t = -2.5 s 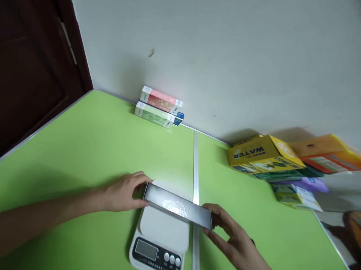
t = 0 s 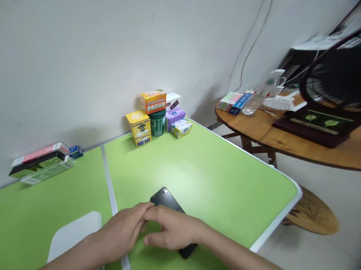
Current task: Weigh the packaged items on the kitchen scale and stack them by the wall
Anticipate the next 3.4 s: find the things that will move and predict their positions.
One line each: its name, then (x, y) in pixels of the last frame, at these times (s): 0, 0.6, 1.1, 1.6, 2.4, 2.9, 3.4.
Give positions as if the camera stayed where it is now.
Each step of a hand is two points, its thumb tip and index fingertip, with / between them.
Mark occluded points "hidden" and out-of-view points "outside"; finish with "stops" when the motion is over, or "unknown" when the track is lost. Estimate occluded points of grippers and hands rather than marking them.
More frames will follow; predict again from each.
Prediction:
yellow COME ON box: (139, 127) (139, 127) (137, 134) (82, 187) (68, 225) outside outside
left hand: (143, 220)/(156, 206) (143, 153)/(138, 139) (138, 149)/(133, 137) (71, 224)/(75, 199) outside/(21, 263) outside outside
right hand: (146, 242)/(133, 231) (152, 142)/(152, 130) (142, 148)/(144, 132) (106, 235)/(96, 188) outside/(95, 225) outside outside

